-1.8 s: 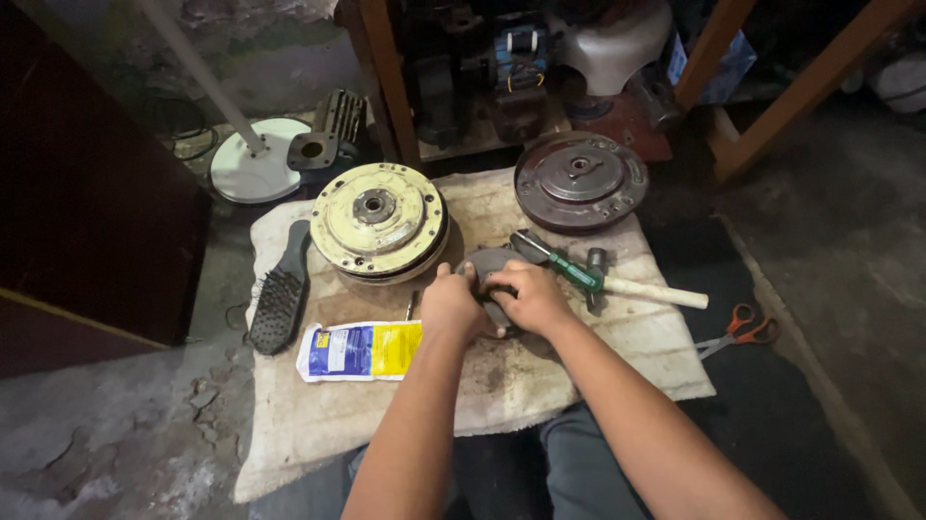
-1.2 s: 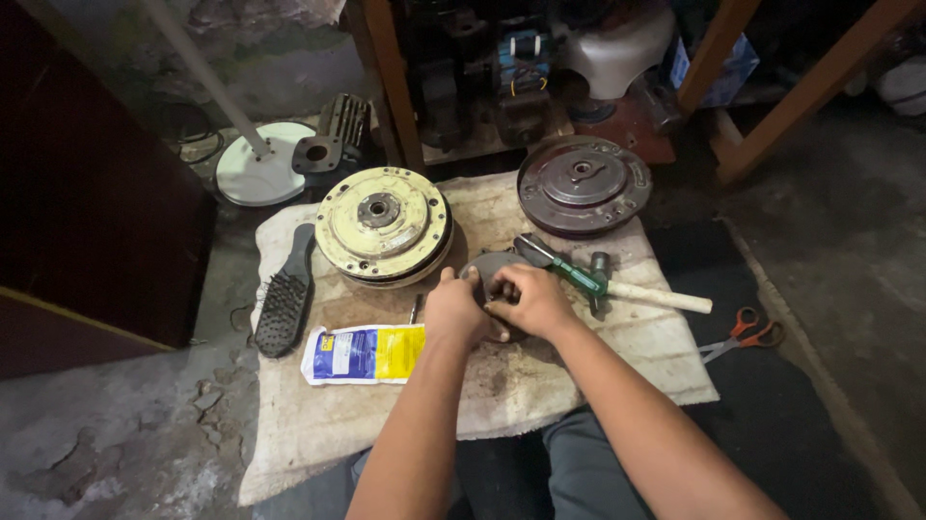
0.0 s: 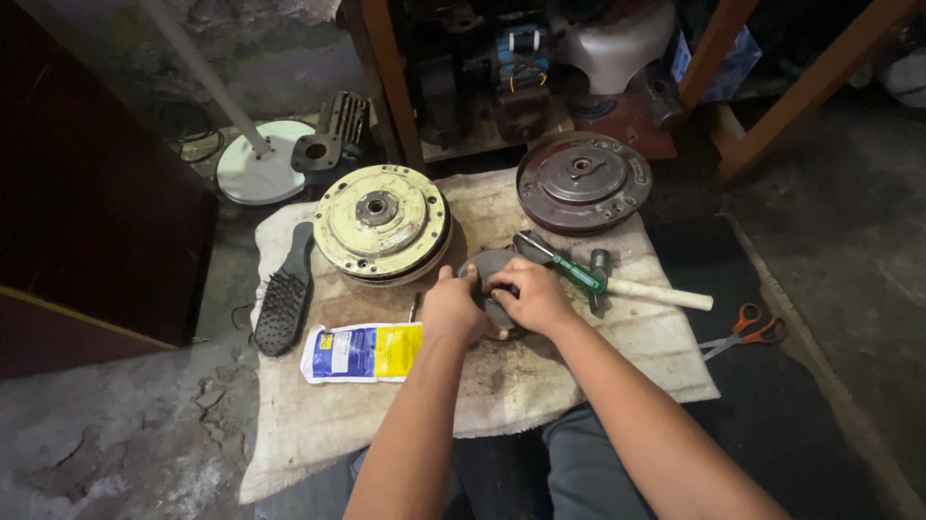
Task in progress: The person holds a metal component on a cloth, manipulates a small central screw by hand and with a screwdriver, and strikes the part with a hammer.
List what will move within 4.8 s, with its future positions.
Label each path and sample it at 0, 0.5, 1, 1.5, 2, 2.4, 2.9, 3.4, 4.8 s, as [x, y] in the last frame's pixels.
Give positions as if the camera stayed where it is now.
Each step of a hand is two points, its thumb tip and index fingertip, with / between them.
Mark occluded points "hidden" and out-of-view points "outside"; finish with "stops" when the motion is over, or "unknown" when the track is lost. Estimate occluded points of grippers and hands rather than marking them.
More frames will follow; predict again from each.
small shiny metal bearing ring: hidden hidden hidden hidden [495, 286] [494, 286] [495, 286] [523, 244] [496, 232]
left hand: [500, 341]/[472, 270] [496, 338]/[466, 272] [483, 300]/[467, 279] [493, 340]/[466, 282] stops
right hand: [495, 297]/[489, 285] [499, 272]/[501, 269] [513, 243]/[518, 235] [518, 258]/[519, 245] [504, 312]/[500, 266] [517, 296]/[493, 265] [512, 314]/[498, 292] [534, 248]/[530, 254] [524, 314]/[521, 275]

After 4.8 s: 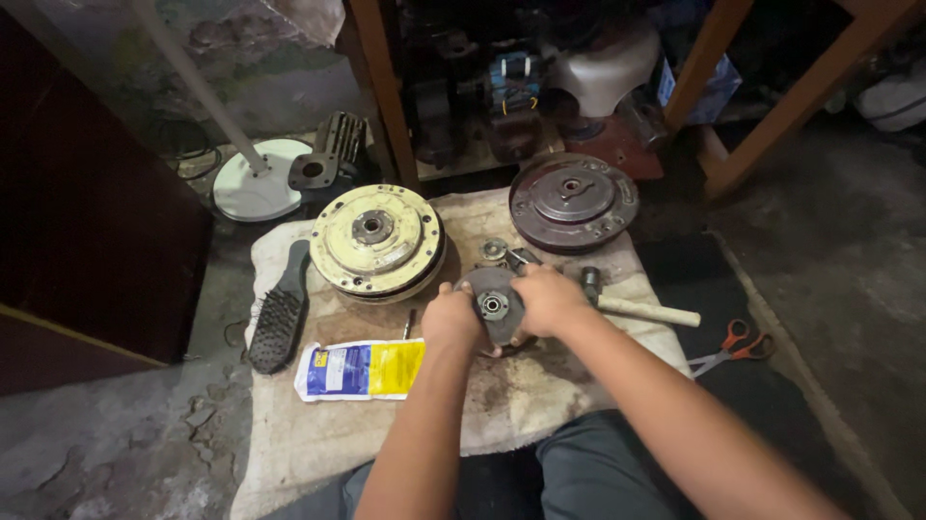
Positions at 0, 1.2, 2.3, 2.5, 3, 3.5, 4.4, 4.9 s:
green-handled screwdriver: [532, 267] [564, 263] [577, 258] stops
dark piece of sandpaper: [522, 260] [522, 260] [519, 266] [508, 287] [488, 304] [524, 285] [511, 319] [512, 281]
left hand: [493, 355]/[462, 288] [490, 358]/[459, 292] [487, 358]/[458, 297] [491, 358]/[458, 290] [472, 298]/[471, 284] [468, 318]/[458, 285] [476, 339]/[458, 285] [490, 351]/[458, 287]
right hand: [518, 330]/[514, 291] [547, 293]/[540, 287] [533, 272]/[528, 262] [519, 302]/[516, 292] [497, 331]/[496, 300] [510, 336]/[501, 293] [498, 345]/[501, 297] [492, 326]/[496, 282]

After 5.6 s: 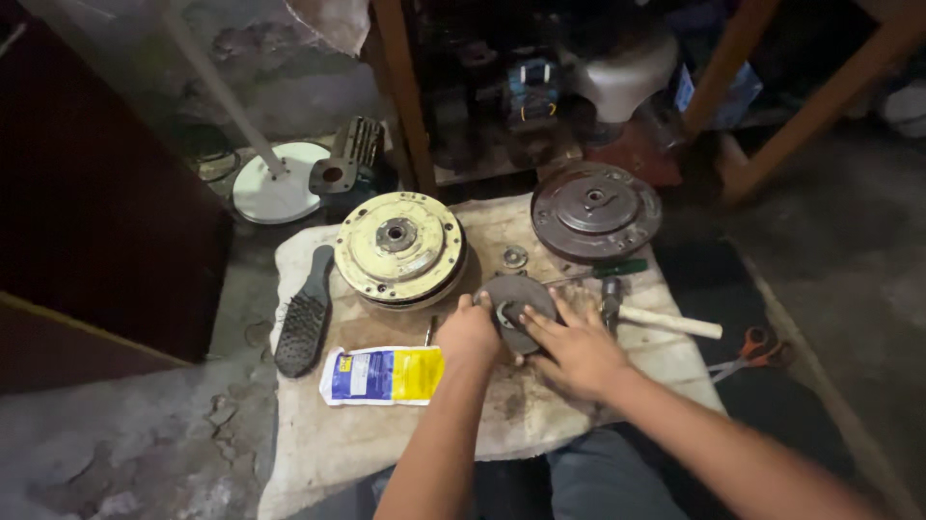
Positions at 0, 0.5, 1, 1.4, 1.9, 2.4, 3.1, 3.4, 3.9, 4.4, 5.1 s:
dark piece of sandpaper: [522, 324] [530, 311] [545, 296] [521, 330] [524, 331] [527, 336] [537, 325] [539, 328] [547, 315] [572, 303] [523, 275]
left hand: [507, 346]/[482, 289] [510, 359]/[483, 292] [512, 356]/[484, 290] [500, 339]/[486, 283] [505, 353]/[486, 291] [496, 352]/[486, 316] [491, 294]/[479, 305] [493, 295]/[480, 306] [485, 319]/[484, 320] [494, 293]/[484, 314] [489, 294]/[481, 308]
right hand: [533, 361]/[522, 312] [534, 333]/[521, 294] [536, 340]/[525, 295] [521, 358]/[513, 312] [523, 369]/[511, 325] [526, 369]/[518, 318] [536, 367]/[524, 325] [550, 362]/[533, 314] [559, 325]/[551, 306] [572, 314]/[568, 290] [519, 321]/[519, 283]

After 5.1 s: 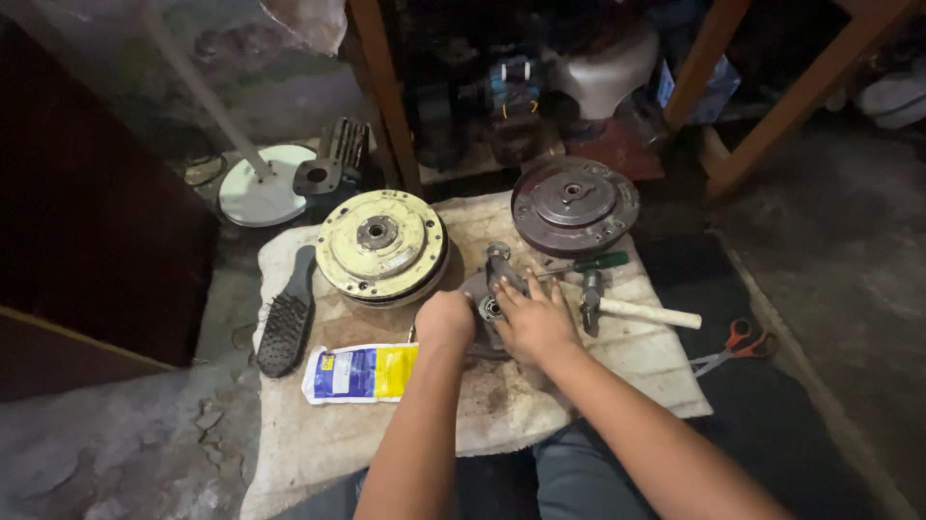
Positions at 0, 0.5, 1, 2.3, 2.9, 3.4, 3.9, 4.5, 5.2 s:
dark piece of sandpaper: [502, 276] [501, 271] [504, 277] [497, 275] [496, 283] [513, 308] [512, 317] [513, 318] [504, 281]
left hand: [470, 296]/[463, 311] [474, 321]/[464, 325] [486, 339]/[466, 321] [471, 297]/[464, 319] [481, 335]/[474, 325] [476, 336]/[465, 321] [480, 339]/[471, 325] [484, 335]/[474, 323] [477, 305]/[470, 321]
right hand: [499, 321]/[498, 284] [495, 314]/[497, 278] [500, 330]/[505, 287] [493, 338]/[497, 280] [515, 370]/[487, 287] [527, 333]/[523, 327] [515, 307]/[516, 301] [530, 341]/[518, 328] [510, 295]/[513, 291]

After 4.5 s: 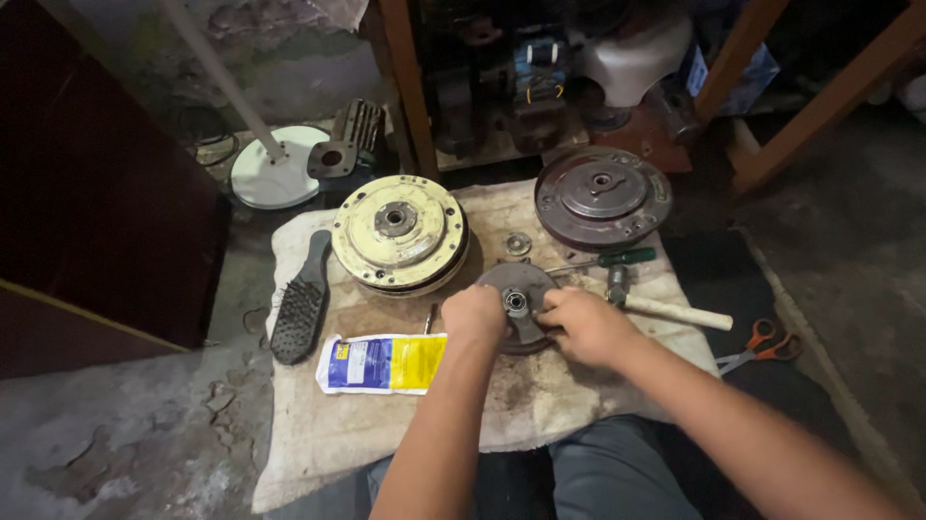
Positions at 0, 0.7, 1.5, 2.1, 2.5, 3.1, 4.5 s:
dark piece of sandpaper: [534, 312] [525, 273] [521, 294] [526, 268] [521, 270] [518, 296] [525, 271]
left hand: [502, 328]/[492, 315] [496, 297]/[488, 314] [500, 321]/[489, 315] [500, 296]/[493, 310] [496, 291]/[490, 310] [501, 320]/[491, 312] [504, 330]/[495, 312]
right hand: [551, 336]/[539, 323] [531, 288]/[534, 284] [538, 307]/[536, 301] [530, 281]/[535, 281] [534, 284]/[531, 279] [543, 315]/[532, 301] [530, 290]/[532, 284]

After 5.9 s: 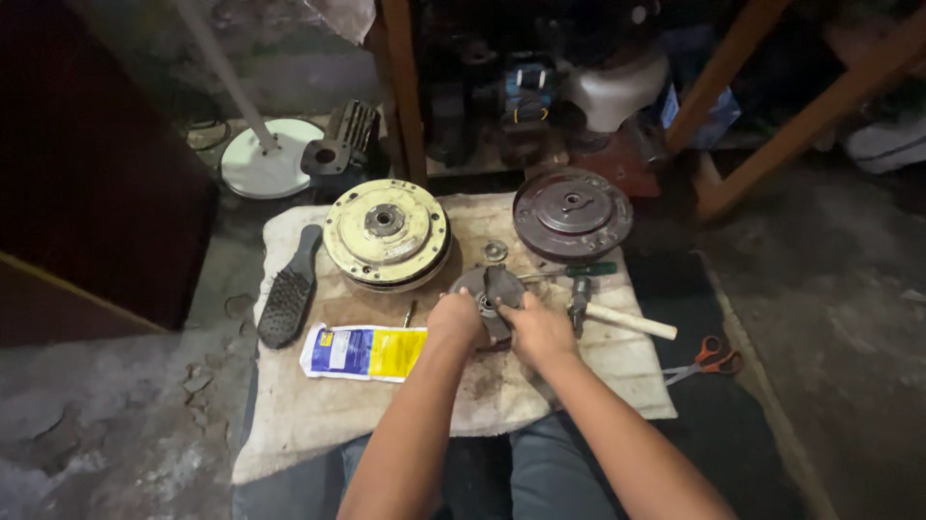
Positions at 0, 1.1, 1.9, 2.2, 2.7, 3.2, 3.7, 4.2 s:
dark piece of sandpaper: [502, 289] [525, 278] [494, 309] [499, 298] [508, 297] [517, 286] [528, 281] [526, 277]
left hand: [491, 338]/[460, 292] [490, 342]/[459, 303] [487, 344]/[461, 305] [485, 335]/[459, 297] [476, 324]/[461, 308] [475, 327]/[467, 313] stops
right hand: [521, 324]/[499, 307] [517, 302]/[518, 303] [509, 319]/[509, 318] [512, 320]/[510, 314] [514, 314]/[513, 311] [513, 310]/[513, 315] [520, 313]/[519, 315] [516, 305]/[517, 302]

